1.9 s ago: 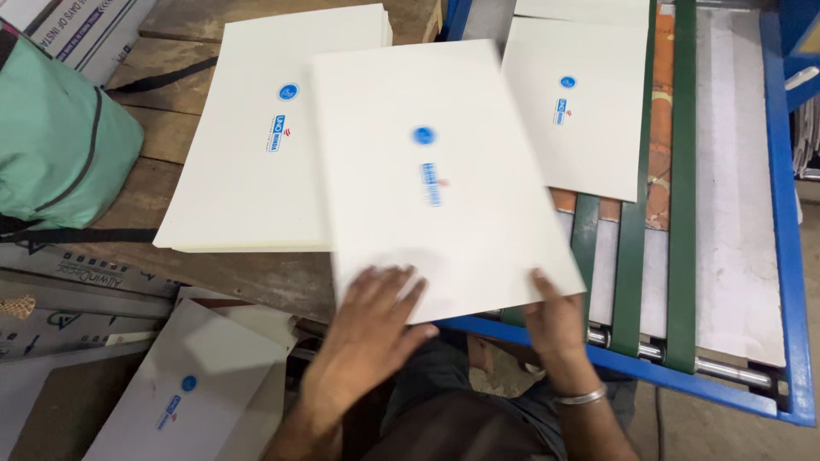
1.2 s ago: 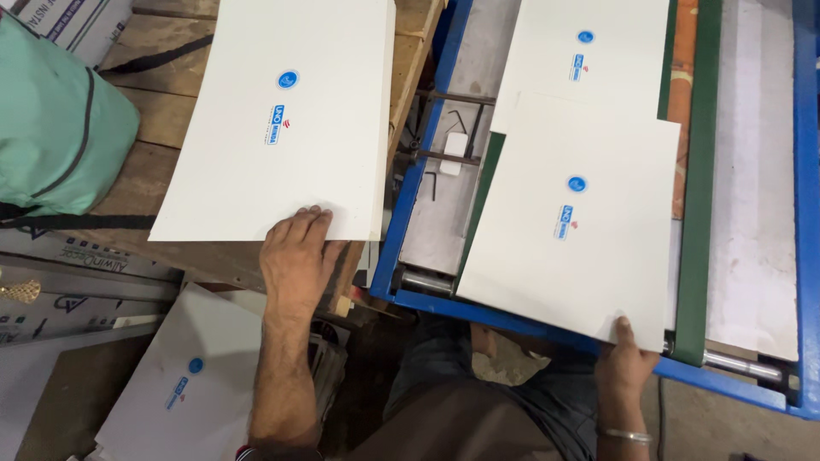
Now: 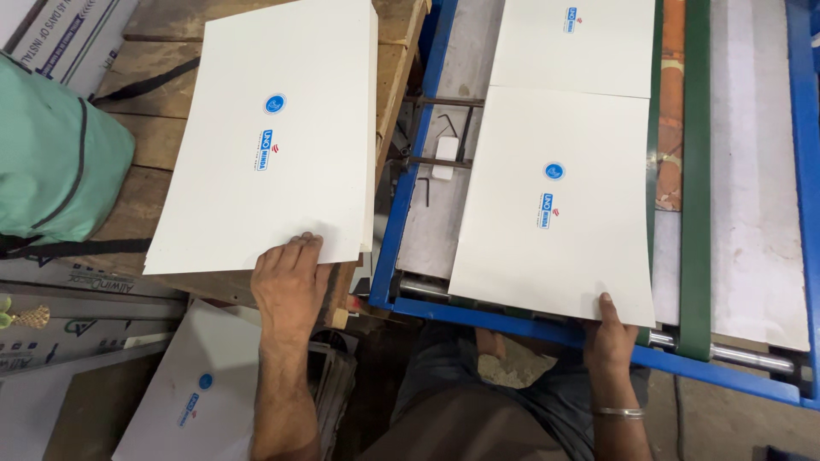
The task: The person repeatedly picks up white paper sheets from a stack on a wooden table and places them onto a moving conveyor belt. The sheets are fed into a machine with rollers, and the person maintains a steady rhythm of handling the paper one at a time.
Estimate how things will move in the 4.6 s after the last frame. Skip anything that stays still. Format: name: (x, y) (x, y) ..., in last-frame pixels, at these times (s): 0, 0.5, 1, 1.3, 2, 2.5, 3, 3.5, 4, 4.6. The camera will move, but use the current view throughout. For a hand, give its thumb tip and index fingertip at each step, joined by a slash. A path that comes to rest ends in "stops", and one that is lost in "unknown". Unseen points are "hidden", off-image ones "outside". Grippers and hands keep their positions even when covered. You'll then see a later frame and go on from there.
white paper sheet with blue logos: (556, 200) (564, 65) stops
white paper sheet with blue logos: (275, 141) (275, 141) (275, 141) (236, 142) (465, 165) (566, 206) (563, 220) (552, 246) (553, 237) (558, 208)
left hand: (325, 257)/(315, 238) (322, 258)/(314, 239) (306, 242)/(302, 224) (290, 251)/(288, 236) (431, 334)/(419, 295) (342, 252)/(339, 233) (344, 237)/(325, 216) stops
right hand: (605, 297)/(611, 288) (588, 311)/(576, 304) (583, 317)/(574, 308) (551, 304)/(540, 294) (588, 266)/(596, 243) (644, 299)/(652, 277) (621, 326)/(636, 312) (606, 364)/(615, 355) (603, 351)/(609, 343) (602, 307)/(605, 298)

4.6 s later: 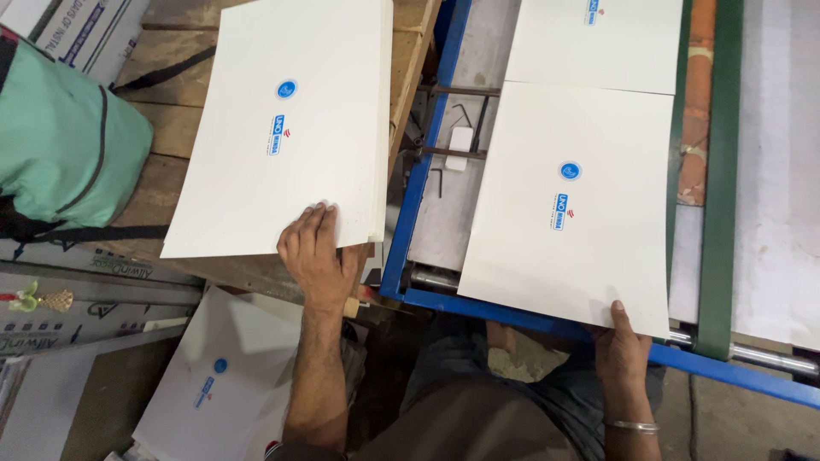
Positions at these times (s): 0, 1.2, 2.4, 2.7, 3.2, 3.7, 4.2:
white paper sheet with blue logos: (569, 202) (550, 65) stops
white paper sheet with blue logos: (287, 125) (287, 125) (435, 170) (568, 177) (562, 223) (554, 249) (556, 232)
left hand: (349, 233)/(332, 208) (344, 237)/(326, 214) (443, 337)/(428, 281) (351, 239)/(325, 206) (347, 236)/(330, 213) stops
right hand: (615, 305)/(619, 295) (595, 327)/(579, 321) (554, 265)/(548, 262) (645, 273)/(653, 261) (625, 336)/(629, 333) (618, 370)/(619, 366) (622, 341)/(625, 334)

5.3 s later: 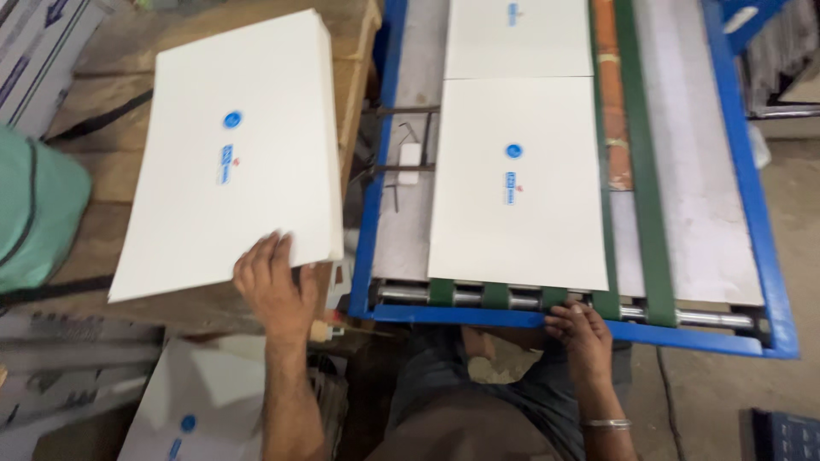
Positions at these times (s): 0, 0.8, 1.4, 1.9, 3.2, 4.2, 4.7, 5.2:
white paper sheet with blue logos: (236, 154) (236, 154) (236, 154) (236, 154) (241, 152) (571, 169) (570, 210) (552, 138)
left hand: (308, 260)/(287, 239) (298, 260)/(280, 241) (296, 261)/(278, 244) (295, 262)/(277, 247) (261, 236)/(257, 227) (312, 261)/(295, 230) (319, 257)/(302, 234) (321, 257)/(303, 235)
right hand: (576, 307)/(567, 301) (570, 309)/(562, 301) (571, 312)/(562, 304) (570, 311)/(561, 302) (511, 283)/(501, 276) (591, 257)/(596, 246) (596, 318)/(605, 308) (585, 241)/(588, 235)

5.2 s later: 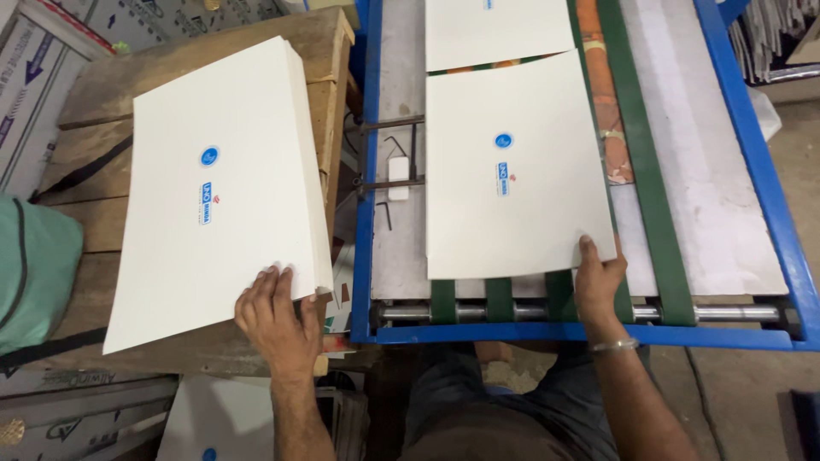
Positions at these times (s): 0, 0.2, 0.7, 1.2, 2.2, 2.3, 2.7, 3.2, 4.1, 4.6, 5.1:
white paper sheet with blue logos: (512, 169) (511, 156) (498, 28) stops
white paper sheet with blue logos: (215, 193) (215, 193) (215, 193) (215, 193) (215, 193) (215, 193) (215, 193) (215, 193) (399, 184) (518, 195) (506, 150)
left hand: (309, 290)/(288, 270) (310, 291)/(289, 270) (308, 291)/(288, 271) (302, 289)/(284, 272) (300, 291)/(285, 274) (300, 291)/(284, 273) (301, 291)/(285, 274) (298, 299)/(285, 280) (417, 358)/(398, 324) (298, 298)/(280, 275) (302, 299)/(284, 280)
right hand: (585, 240)/(588, 233) (582, 220)/(592, 215) (573, 231)/(566, 226) (549, 272)/(546, 260) (504, 277)/(520, 281) (501, 276)/(515, 284) (502, 278)/(514, 290) (491, 284)/(501, 293) (531, 254)/(530, 243) (615, 275)/(617, 264) (594, 212)/(603, 213)

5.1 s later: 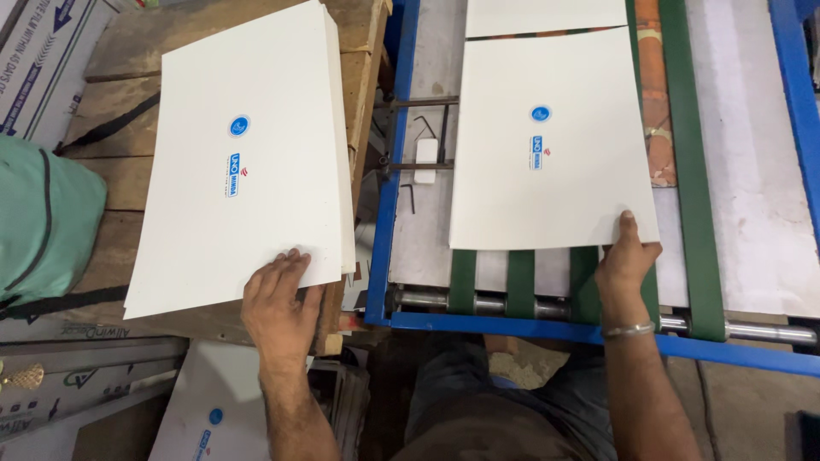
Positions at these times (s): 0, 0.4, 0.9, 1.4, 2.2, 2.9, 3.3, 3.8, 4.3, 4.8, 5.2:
white paper sheet with blue logos: (548, 143) (555, 116) (434, 42) stops
white paper sheet with blue logos: (243, 164) (243, 164) (243, 164) (228, 171) (355, 198) (561, 186) (549, 215) (525, 196) (514, 172) (529, 57) (529, 57)
left hand: (321, 278)/(304, 258) (318, 281)/(305, 258) (310, 278)/(303, 257) (274, 269)/(265, 251) (431, 371)/(413, 319) (322, 277)/(297, 255) (324, 277)/(297, 255) (327, 280)/(296, 259) (323, 284)/(296, 261) (325, 284)/(297, 264) (314, 286)/(301, 270)
right hand: (627, 214)/(635, 216) (618, 194)/(622, 189) (599, 240)/(594, 234) (567, 290)/(557, 282) (507, 268)/(506, 257) (639, 280)/(651, 267) (629, 320)/(637, 310) (608, 283)/(616, 276) (602, 253)/(613, 241) (589, 278)/(579, 270) (569, 313)/(560, 305)

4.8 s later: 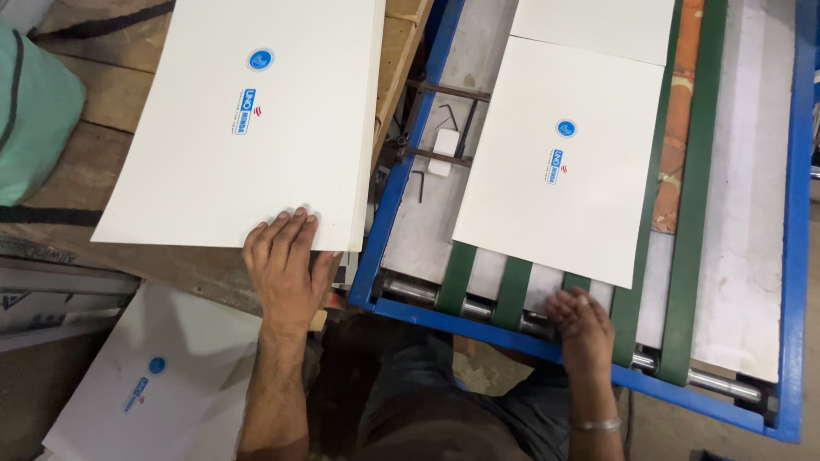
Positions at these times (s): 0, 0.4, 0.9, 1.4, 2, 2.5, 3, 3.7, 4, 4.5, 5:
white paper sheet with blue logos: (256, 101) (256, 101) (256, 101) (256, 101) (256, 101) (256, 101) (283, 121) (412, 179) (490, 165) (608, 192) (587, 145)
left hand: (338, 247)/(314, 220) (325, 246)/(316, 227) (334, 248)/(313, 226) (331, 250)/(311, 228) (327, 253)/(307, 226) (316, 246)/(304, 222) (278, 224)/(275, 202) (472, 385)/(473, 324) (395, 341)/(387, 288) (326, 237)/(326, 220) (340, 238)/(329, 221)
right hand: (582, 299)/(573, 289) (556, 327)/(547, 318) (622, 322)/(634, 308) (603, 408)/(704, 363) (525, 298)/(520, 281) outside (632, 297)/(621, 269) (514, 270)/(494, 257) (603, 274)/(597, 261) (646, 314)/(651, 301) (647, 250)/(652, 240)

